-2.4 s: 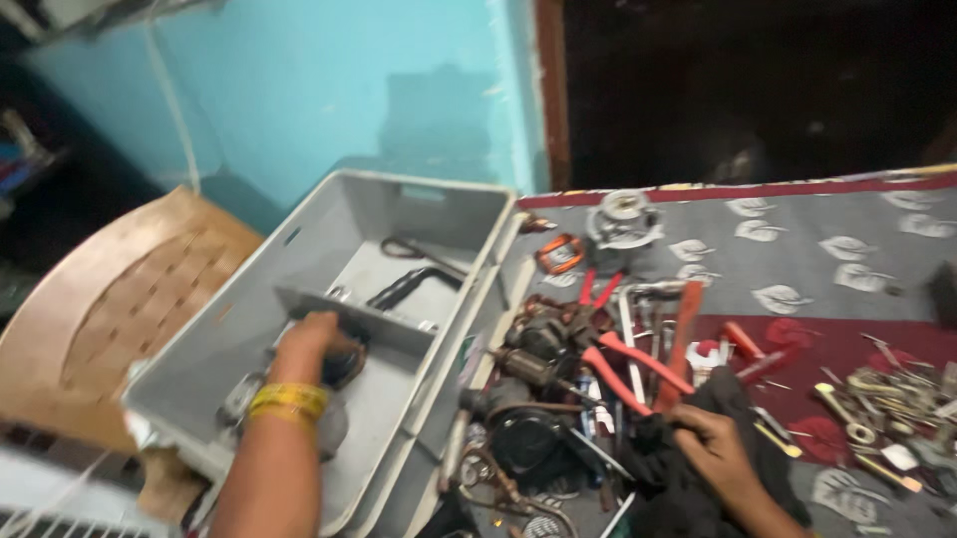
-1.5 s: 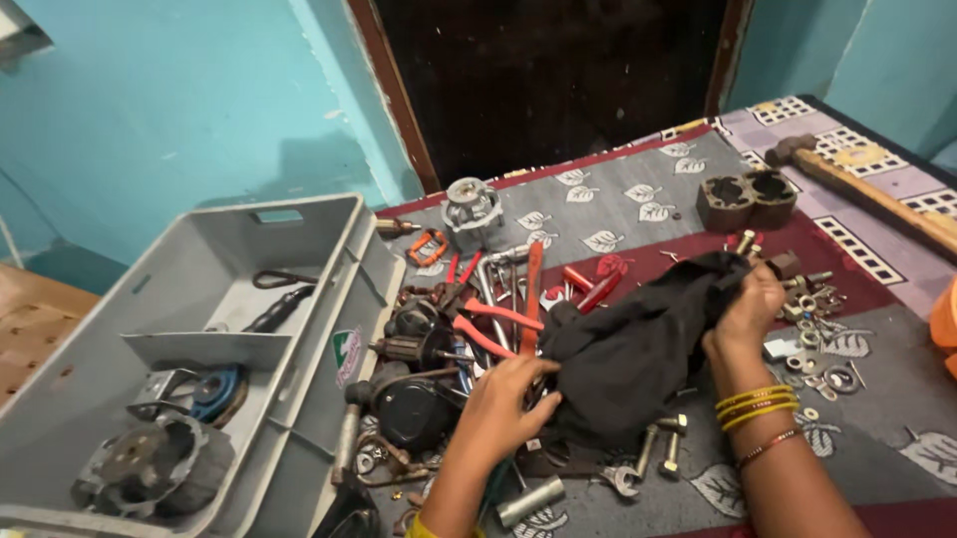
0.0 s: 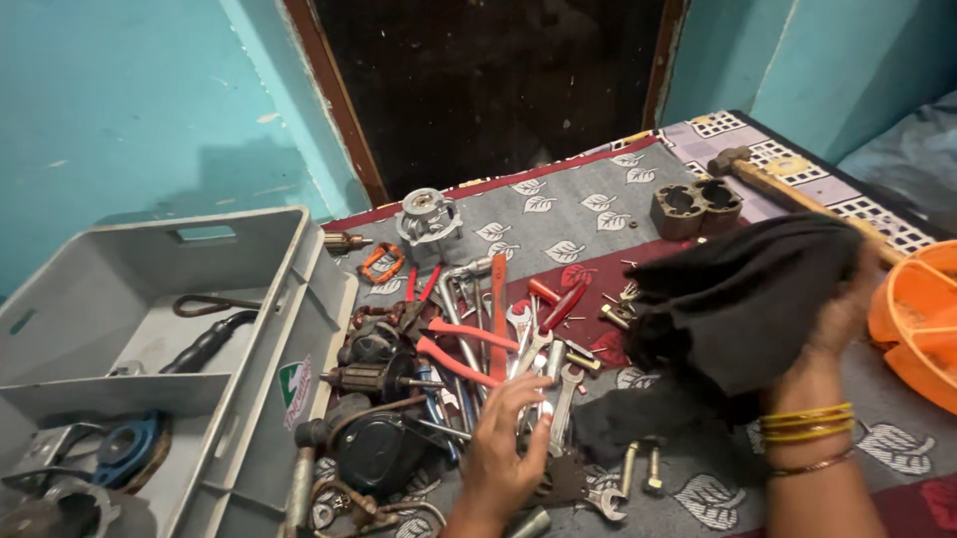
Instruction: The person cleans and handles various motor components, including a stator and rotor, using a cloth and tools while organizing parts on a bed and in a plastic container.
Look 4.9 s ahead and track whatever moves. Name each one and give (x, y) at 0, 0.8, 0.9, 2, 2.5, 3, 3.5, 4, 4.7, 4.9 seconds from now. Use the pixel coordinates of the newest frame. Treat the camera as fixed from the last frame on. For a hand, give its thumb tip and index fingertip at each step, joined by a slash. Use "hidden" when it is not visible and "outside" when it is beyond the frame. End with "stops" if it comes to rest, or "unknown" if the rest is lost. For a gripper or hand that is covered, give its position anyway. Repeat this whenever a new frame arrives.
black cloth: (740, 306) (630, 340) (630, 340) (630, 340) (630, 340) (647, 364) (541, 402) (602, 339) (573, 384) (610, 387)
hollow metal stator core: (677, 212) (665, 204) (668, 202) (479, 356) (498, 400) (495, 393) (511, 399) (527, 406) (514, 412) (500, 406)
left hand: (545, 414)/(535, 395) (569, 440)/(566, 399) (567, 442)/(564, 400) (417, 368)/(501, 358) (472, 382)/(491, 354) (460, 378)/(495, 356) (481, 390)/(516, 374) (519, 400)/(524, 363) (500, 403)/(501, 358) (467, 394)/(491, 360)
right hand: (886, 255)/(818, 222) (643, 226)/(662, 191) (649, 227)/(675, 201) (516, 382)/(515, 362) (545, 401)/(520, 390) (646, 340)/(673, 318) (514, 444)/(495, 434) (612, 303)/(618, 272) (570, 356)/(555, 324) (590, 360)/(551, 339)

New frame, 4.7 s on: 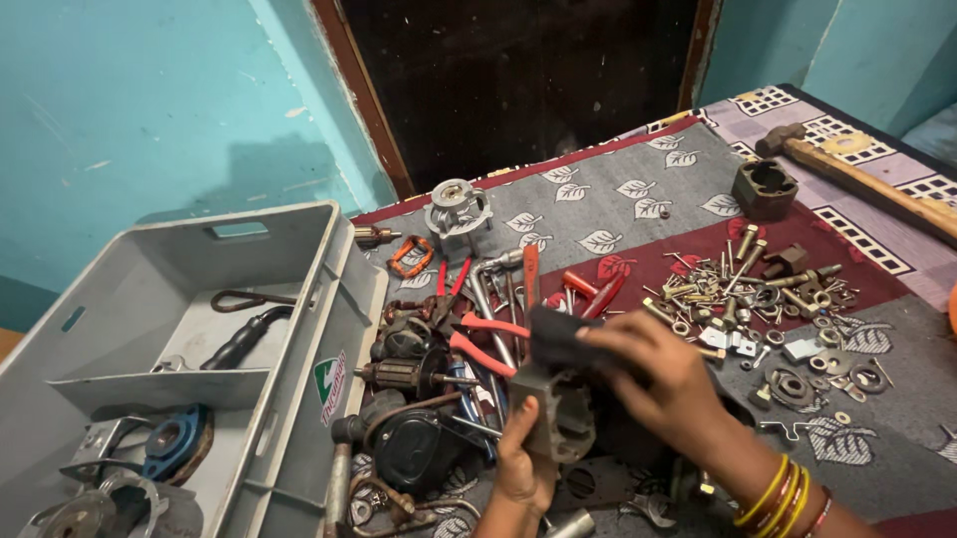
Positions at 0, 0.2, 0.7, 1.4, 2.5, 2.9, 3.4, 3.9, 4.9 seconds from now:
black cloth: (621, 389) (660, 392) (653, 394) (591, 438) (609, 411) (607, 367) (581, 414) (610, 387) (582, 406)
hollow metal stator core: (553, 414) (538, 407) (530, 405) (520, 391) (507, 419) (486, 400) (514, 384) (548, 406) (511, 375)
left hand: (538, 404)/(537, 355) (503, 392)/(527, 358) (483, 380)/(515, 346) (478, 389)/(516, 352) (561, 426)/(528, 358) (462, 404)/(463, 369) (465, 392)/(505, 360) (541, 421)/(506, 368) (478, 398)/(501, 379)
right hand: (614, 357)/(598, 323) (635, 361)/(593, 338) (639, 351)/(617, 304) (571, 425)/(542, 415) (564, 456)/(567, 398) (581, 364)/(584, 330) (558, 463)/(526, 445) (623, 371)/(586, 338) (582, 422)/(547, 412)

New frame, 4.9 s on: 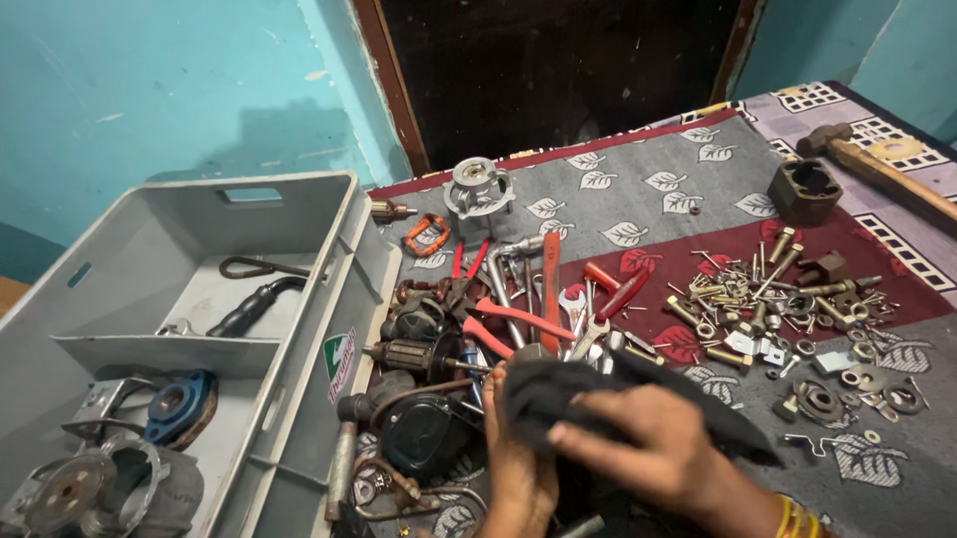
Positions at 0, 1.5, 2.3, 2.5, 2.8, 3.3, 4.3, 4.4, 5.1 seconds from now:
black cloth: (613, 403) (637, 442) (642, 448) (641, 448) (617, 459) (617, 473) (624, 475) (618, 482) (629, 457)
hollow metal stator core: (526, 362) (542, 421) (546, 423) (545, 417) (561, 381) (547, 376) (554, 384) (554, 385) (590, 355)
left hand: (492, 384)/(515, 365) (492, 359)/(557, 358) (503, 361)/(560, 369) (497, 357)/(559, 361) (481, 376)/(527, 332) (556, 400)/(534, 358) (572, 408)/(526, 340) (574, 416)/(521, 336) (584, 417)/(549, 335)
right hand: (606, 417)/(571, 406) (623, 464)/(582, 408) (603, 469)/(565, 438) (597, 461)/(574, 407) (612, 445)/(570, 403) (585, 438)/(573, 402) (586, 445)/(563, 402) (585, 451)/(560, 416) (608, 418)/(595, 389)

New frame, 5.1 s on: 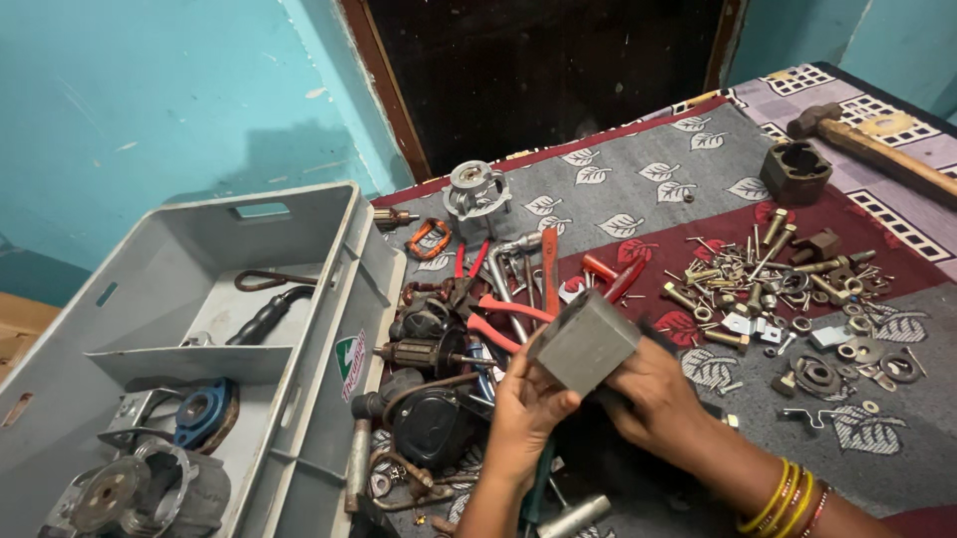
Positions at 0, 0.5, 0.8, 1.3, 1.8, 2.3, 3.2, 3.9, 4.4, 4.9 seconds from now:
black cloth: (628, 441) (661, 403) (663, 397) (629, 424) (623, 403) (625, 400) (638, 376) (638, 363) (629, 378) (647, 342)
hollow metal stator core: (585, 344) (559, 368) (552, 370) (476, 361) (468, 368) (486, 366) (569, 381) (570, 385) (545, 375) (523, 370)
left hand: (579, 402)/(545, 328) (554, 377)/(548, 354) (558, 383)/(532, 341) (476, 373)/(481, 327) (418, 386)/(485, 332) (448, 385)/(494, 330) (600, 414)/(515, 330) (607, 420)/(508, 337) (595, 403)/(480, 328) (570, 388)/(464, 327)
right hand: (607, 405)/(592, 377) (594, 411)/(593, 404) (597, 417)/(576, 407) (612, 388)/(579, 369) (646, 366)/(612, 321) (648, 361)/(617, 319) (644, 347)/(604, 310) (650, 337)/(612, 299) (625, 325)/(615, 311) (622, 366)/(636, 386)

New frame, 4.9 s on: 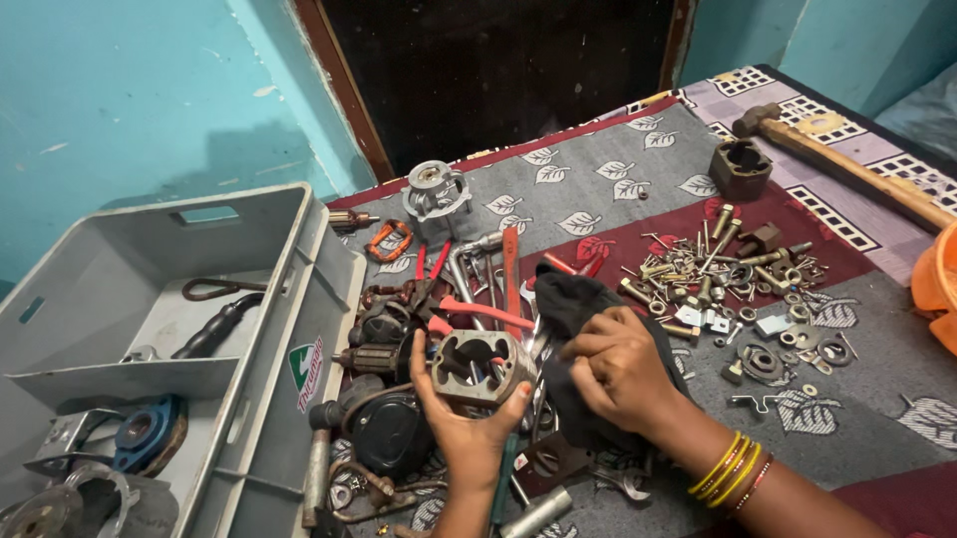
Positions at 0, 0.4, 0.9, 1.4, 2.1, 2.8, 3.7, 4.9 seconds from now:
black cloth: (595, 336) (614, 334) stops
hollow metal stator core: (481, 371) (493, 377) (493, 382) (503, 380) (511, 381) (535, 369) (544, 353) (544, 359)
left hand: (527, 386)/(421, 330) (496, 387)/(436, 331) (464, 385)/(487, 357) (475, 384)/(495, 358) (474, 378)/(514, 363) (468, 375)/(535, 358) (522, 382)/(543, 370) (512, 373)/(522, 343)
right hand: (578, 361)/(592, 380) (551, 379)/(545, 362) (522, 438)/(516, 357) (513, 426)/(522, 347) (543, 418)/(515, 363) (553, 418)/(531, 336) (549, 401)/(553, 300) (547, 405)/(546, 312)

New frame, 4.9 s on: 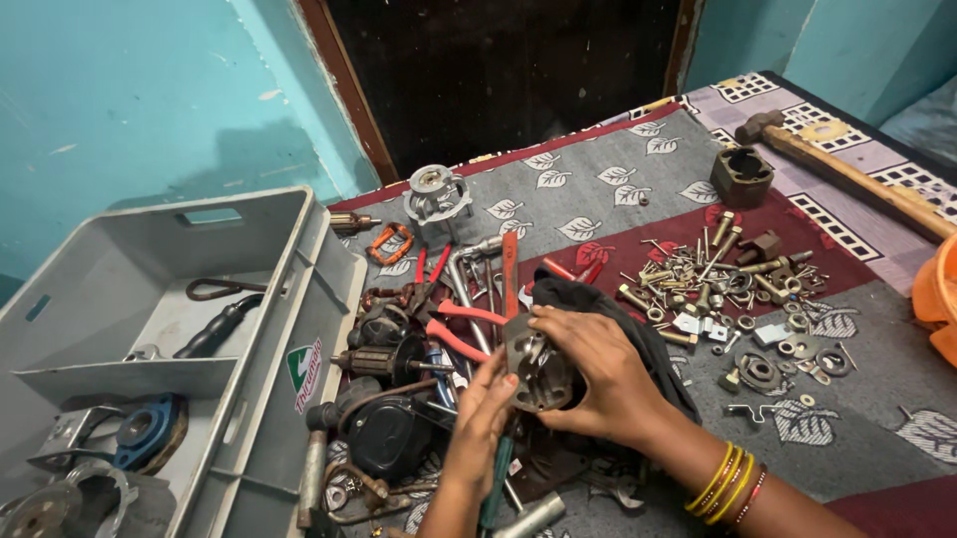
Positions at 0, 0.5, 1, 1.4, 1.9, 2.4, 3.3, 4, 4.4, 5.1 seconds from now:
hollow metal stator core: (540, 365) (520, 400) (497, 397) (500, 403) (520, 409) (529, 405) (524, 382) (553, 365) (528, 376) (33, 332)
left hand: (508, 379)/(519, 349) (527, 392)/(520, 356) (477, 371)/(498, 359) (466, 378)/(505, 360) (508, 383)/(513, 366) (519, 384)/(524, 366) (568, 414)/(488, 329) (586, 408)/(505, 322) (526, 423)/(474, 356) (82, 354)/outside
right hand: (542, 412)/(541, 318) (536, 450)/(509, 358) (525, 452)/(513, 336) (526, 457)/(510, 345) (535, 452)/(512, 342) (522, 448)/(510, 358) (527, 423)/(515, 340) (558, 388)/(544, 325) (573, 360)/(565, 331) (571, 364)/(560, 321)

